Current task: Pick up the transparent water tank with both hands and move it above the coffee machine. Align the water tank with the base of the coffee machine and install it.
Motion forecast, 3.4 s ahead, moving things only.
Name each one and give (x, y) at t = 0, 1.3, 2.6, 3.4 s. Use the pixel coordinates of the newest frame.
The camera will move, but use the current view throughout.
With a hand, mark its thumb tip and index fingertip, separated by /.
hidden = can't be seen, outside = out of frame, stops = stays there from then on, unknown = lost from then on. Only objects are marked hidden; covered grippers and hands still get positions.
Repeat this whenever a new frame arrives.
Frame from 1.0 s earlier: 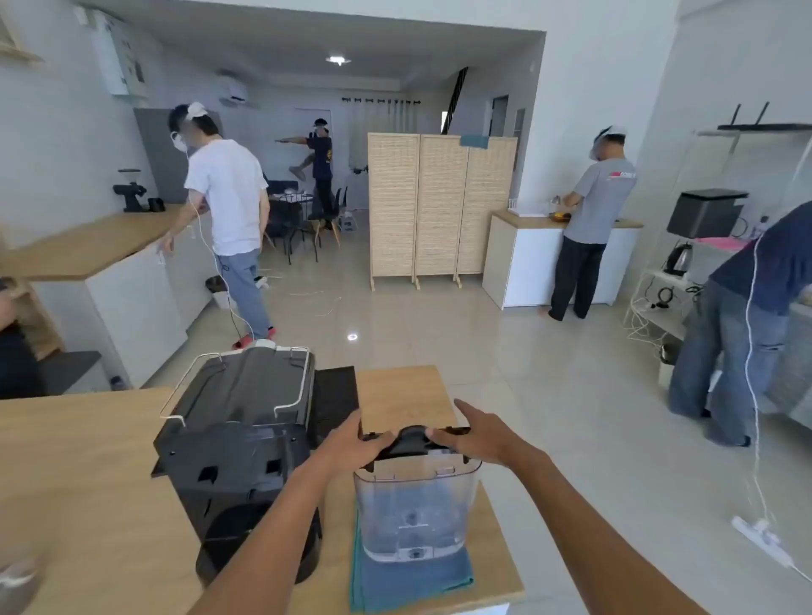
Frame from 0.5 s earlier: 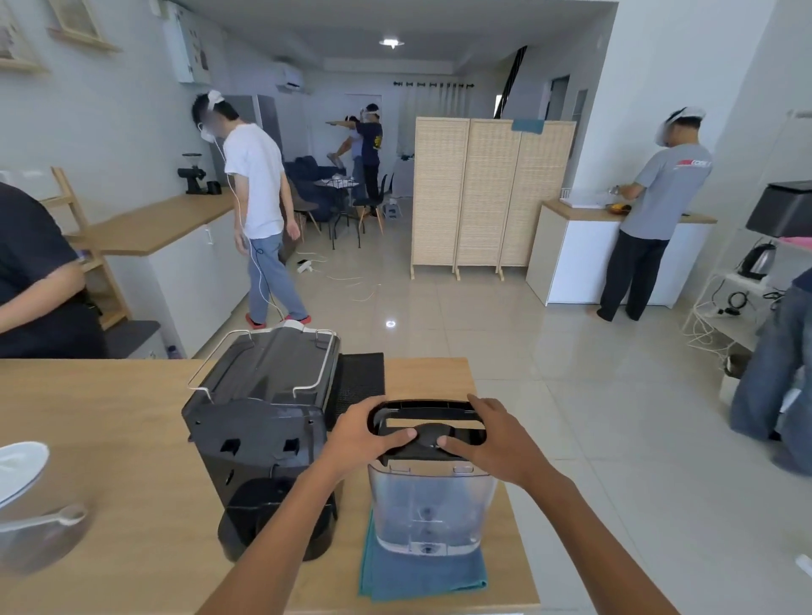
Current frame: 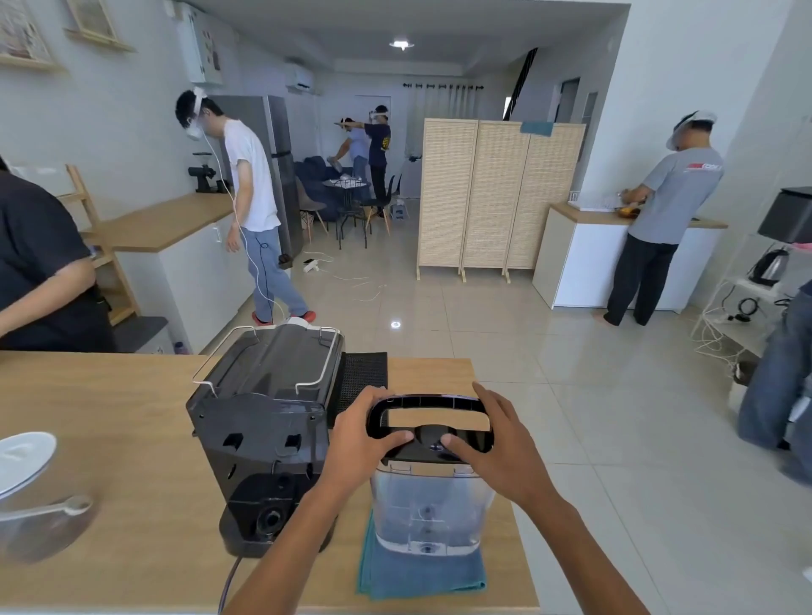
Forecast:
transparent water tank with black lid: (429, 487) (433, 488) (253, 464) (217, 453)
left hand: (409, 437)/(396, 401) (433, 477)/(406, 409) (239, 464)/(225, 396) (211, 451)/(204, 386)
right hand: (447, 434)/(475, 380) (447, 478)/(474, 411) (263, 470)/(302, 394) (234, 459)/(275, 392)

